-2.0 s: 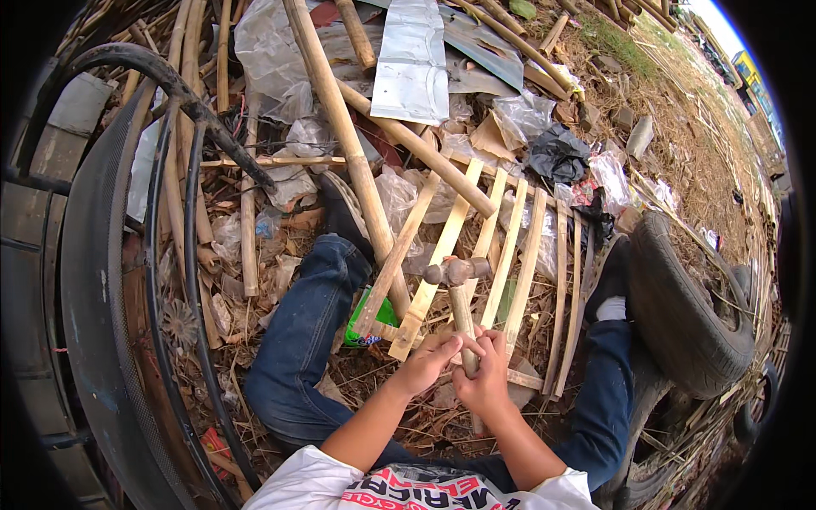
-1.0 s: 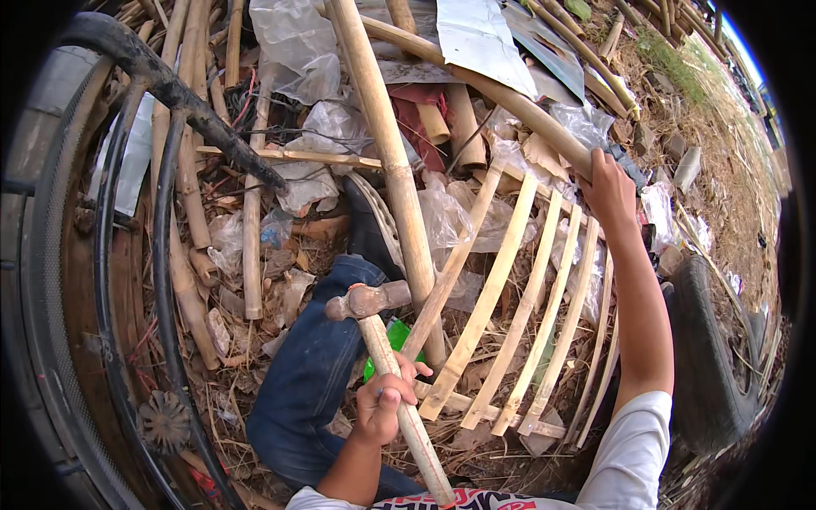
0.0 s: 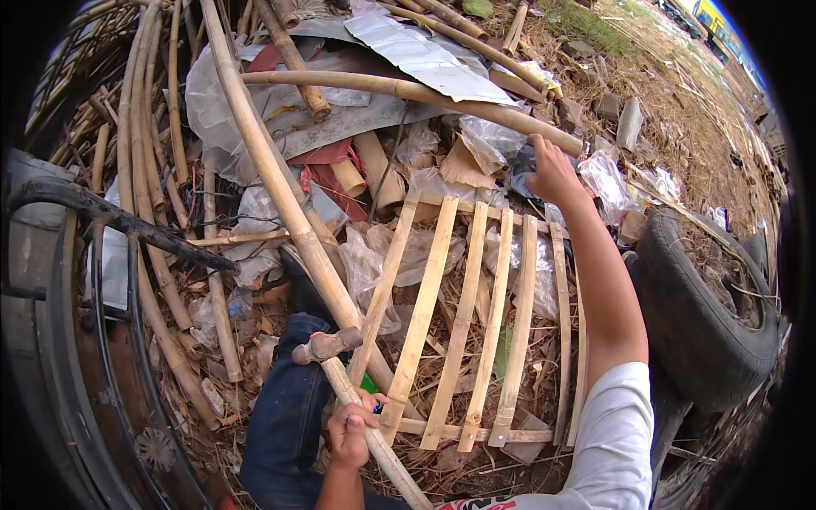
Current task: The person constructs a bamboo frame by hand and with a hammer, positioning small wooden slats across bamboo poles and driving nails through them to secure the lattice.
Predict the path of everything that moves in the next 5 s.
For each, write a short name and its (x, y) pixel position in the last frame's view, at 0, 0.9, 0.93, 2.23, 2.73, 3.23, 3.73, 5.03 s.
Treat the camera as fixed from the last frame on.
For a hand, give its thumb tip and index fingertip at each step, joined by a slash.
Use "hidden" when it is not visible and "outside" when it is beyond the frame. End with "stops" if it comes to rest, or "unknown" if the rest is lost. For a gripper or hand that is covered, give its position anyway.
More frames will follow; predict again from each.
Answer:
hammer with pale wooden handle: (356, 408) (360, 414) (360, 416) (340, 422) (331, 422) (328, 419) (344, 429) (580, 457)
round bamboo pole: (427, 94) (430, 66) (424, 79) (358, 191) (339, 138) (356, 111) stops
shiny folded metal sheet: (427, 60) (450, 50) stops
left hand: (354, 417)/(377, 425) (357, 415)/(373, 428) (359, 416)/(374, 430) (337, 421)/(356, 434) (331, 424)/(350, 436) (326, 423)/(347, 432) (353, 439)/(365, 445) (516, 466)/(506, 473)
right hand: (532, 174)/(532, 140) (552, 131)/(551, 110) (551, 138)/(550, 117) (453, 278)/(465, 277) (417, 194)/(428, 182) (447, 159)/(469, 140) (495, 345)/(507, 321) (543, 469)/(556, 466)

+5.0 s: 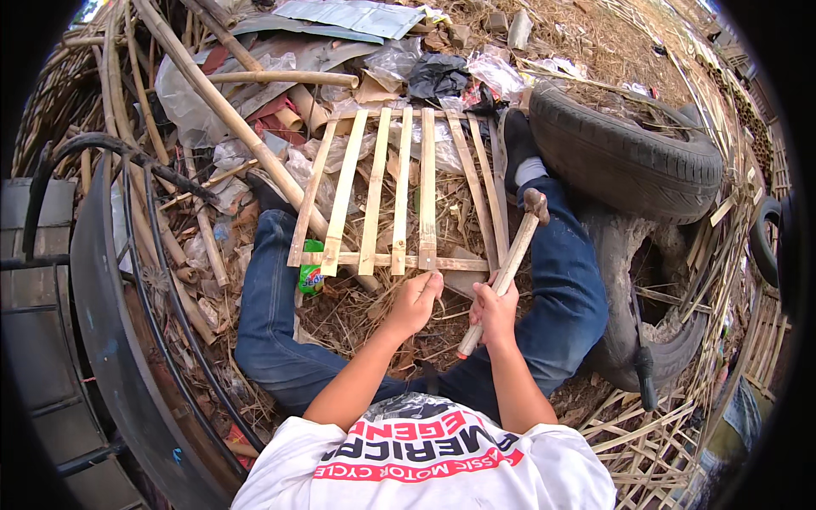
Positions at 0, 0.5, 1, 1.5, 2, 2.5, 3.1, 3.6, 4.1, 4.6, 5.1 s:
hammer with pale wooden handle: (509, 268) (509, 279) (513, 282) (536, 276) (535, 277) (526, 276) (529, 275) (532, 278) (532, 278) (533, 275) (547, 280)
bamboo slat lattice frame: (374, 189) (374, 189) (374, 190) (371, 191) (342, 171) (339, 165) (345, 171) stops
flat tan bamboo slat: (477, 189) (477, 189) (477, 189) (477, 189) (448, 196) (445, 188) (460, 189) (461, 192) stops
narrow tan bamboo slat: (491, 189) (491, 189) (491, 189) (491, 189) (464, 198) (456, 198) (471, 200) (487, 185) stops
left hand: (441, 275)/(441, 293) (464, 304)/(456, 299) (454, 290)/(455, 266) (446, 282)/(434, 258) (391, 280)/(382, 245) (427, 298)/(424, 261) (472, 310)/(452, 258) (457, 305)/(454, 260) (442, 305)/(452, 251) (457, 281)/(450, 270) (474, 270)/(473, 249)
right hand: (475, 284)/(489, 281) (471, 287)/(490, 285) (476, 289)/(494, 287) (494, 284)/(513, 283) (496, 284)/(515, 283) (486, 289)/(505, 286) (489, 287)/(507, 284) (493, 287)/(511, 284) (494, 285)/(511, 284) (495, 284)/(511, 283) (506, 284)/(524, 284)

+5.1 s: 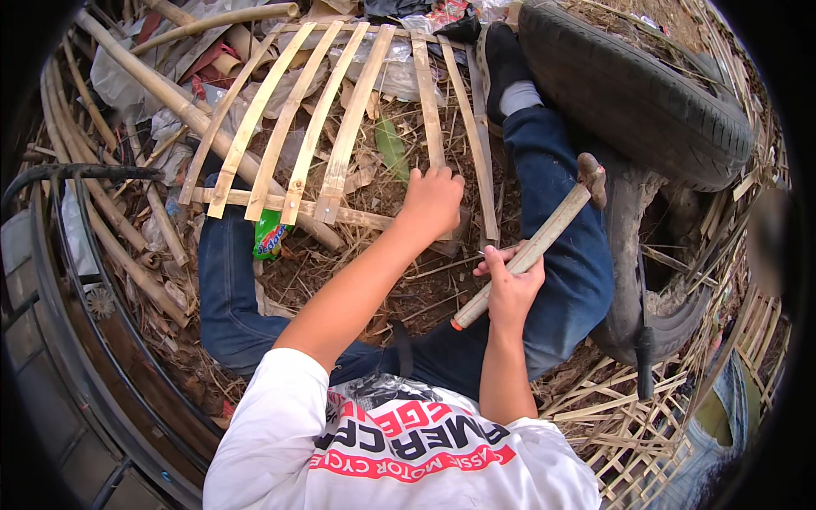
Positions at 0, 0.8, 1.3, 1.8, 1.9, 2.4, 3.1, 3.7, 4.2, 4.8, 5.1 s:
hammer with pale wooden handle: (541, 241) (529, 233) (500, 208) (477, 201) (486, 201) (471, 192) (488, 200) (487, 205) (478, 208) (527, 214) (524, 221)
bamboo slat lattice frame: (286, 117) (283, 119) (285, 119) (287, 124) (284, 128) (285, 135) (284, 118) stops
small metal nail: hidden hidden hidden hidden hidden hidden (469, 233) (462, 238) (459, 236) (455, 216) (453, 216)
left hand: (451, 217)/(448, 192) (426, 256)/(430, 196) (425, 245)/(444, 205) (429, 244)/(454, 201) (429, 246)/(458, 205) (438, 255)/(457, 211) (467, 242)/(467, 231) (451, 243)/(447, 236) (455, 240)/(454, 233) (457, 224)/(447, 217) (454, 224)/(445, 217)
right hand: (489, 245)/(511, 243) (477, 244)/(498, 241) (466, 231)/(481, 228) (469, 228)/(481, 218) (474, 226)/(484, 219) (471, 223)/(481, 206) (477, 230)/(486, 224) (471, 234)/(482, 226) (468, 233)/(474, 224) (505, 240)/(509, 229) (507, 248)/(509, 235)

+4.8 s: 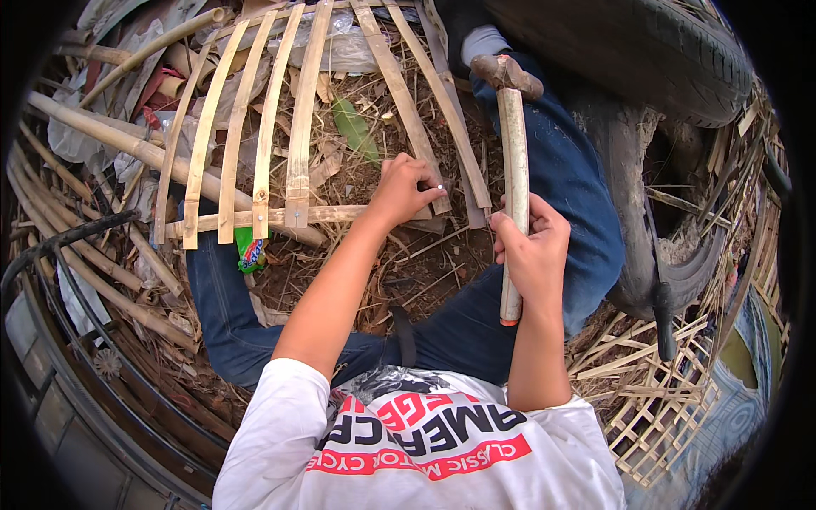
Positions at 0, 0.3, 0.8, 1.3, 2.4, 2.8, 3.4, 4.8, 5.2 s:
hammer with pale wooden handle: (516, 178) (515, 187) (509, 188) (506, 191) (461, 254) (462, 258) (463, 258) (454, 269) (474, 260)
flat tan bamboo slat: (404, 102) (406, 106) (405, 104) (405, 105) (408, 104) (412, 108) (415, 111) (409, 91) (413, 81)
left hand: (443, 196)/(431, 190) (440, 197)/(429, 190) (439, 198)/(427, 189) (439, 197)/(429, 190) (443, 200)/(436, 192) (442, 200)/(439, 191) (446, 201)/(441, 191) (451, 192)/(450, 185) (462, 183)/(461, 173)
right hand: (496, 212)/(498, 198) (499, 221)/(500, 204) (495, 226)/(495, 207) (494, 228)/(494, 210) (437, 274)/(445, 285) (437, 278)/(445, 290) (442, 278)/(450, 290) (427, 284)/(439, 296) (445, 265)/(456, 280)

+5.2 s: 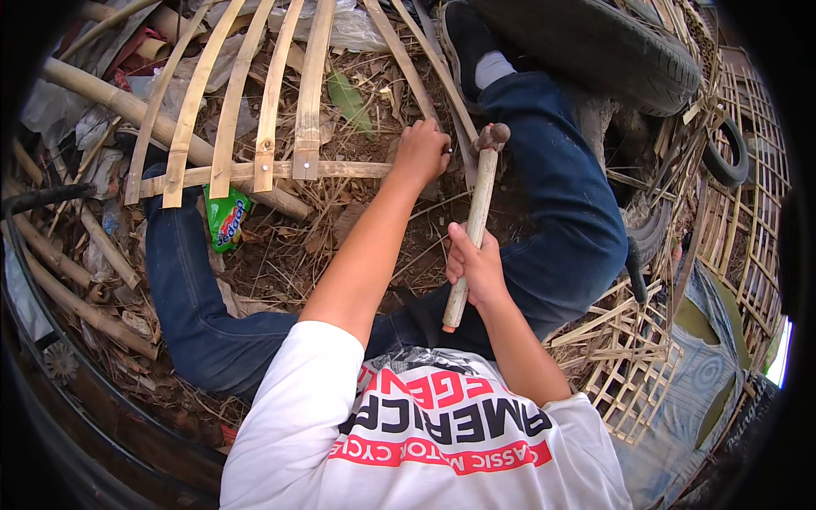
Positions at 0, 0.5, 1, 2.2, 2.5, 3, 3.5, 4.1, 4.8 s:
hammer with pale wooden handle: (478, 217) (470, 202) (465, 171) (457, 152) (464, 142) (460, 139) (467, 137) stops
left hand: (446, 158)/(446, 149) (447, 162)/(444, 156) (442, 159)/(440, 146) (434, 155)/(432, 151) (434, 155)/(430, 153) (434, 153)/(431, 152) (427, 154)/(441, 151) stops
right hand: (451, 222)/(459, 238) (443, 210)/(447, 224) (441, 183)/(448, 187) (439, 163)/(446, 156) (443, 150)/(450, 155) (443, 147)/(451, 153) (451, 150)/(461, 150) stops

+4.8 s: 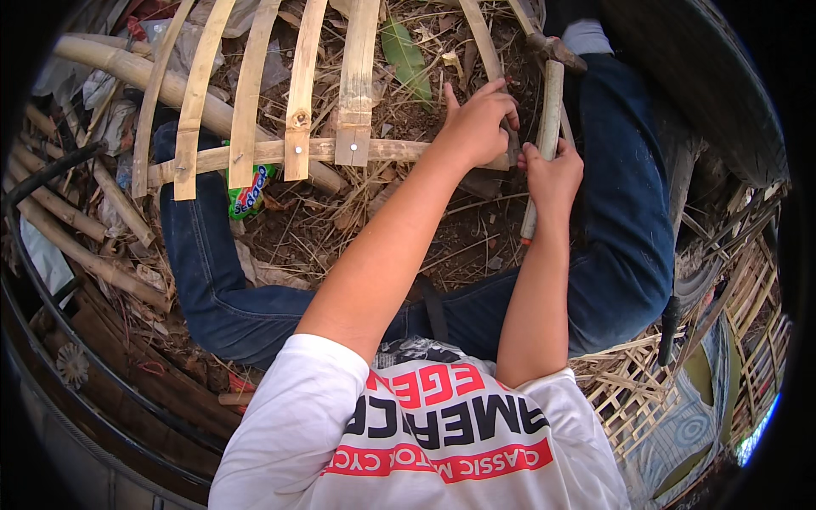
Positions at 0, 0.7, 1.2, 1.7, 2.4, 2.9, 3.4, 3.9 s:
hammer with pale wooden handle: (548, 130) (550, 129) (549, 129) (548, 131) (569, 140) (535, 239) (541, 230) (541, 229)
flat tan bamboo slat: (486, 46) (488, 49) (488, 51) (487, 50) (490, 52) (488, 61) stops
left hand: (495, 134)/(509, 132) (497, 134)/(510, 132) (499, 134)/(510, 132) (510, 148)/(514, 140) (510, 145)/(514, 135) (507, 147)/(507, 140) stops
right hand: (527, 144)/(536, 143) (529, 142)/(534, 142) (529, 142)/(534, 142) (527, 144)/(538, 143) (542, 150)/(543, 154) (519, 243)/(511, 247) (530, 230)/(525, 230) (529, 229)/(521, 233)

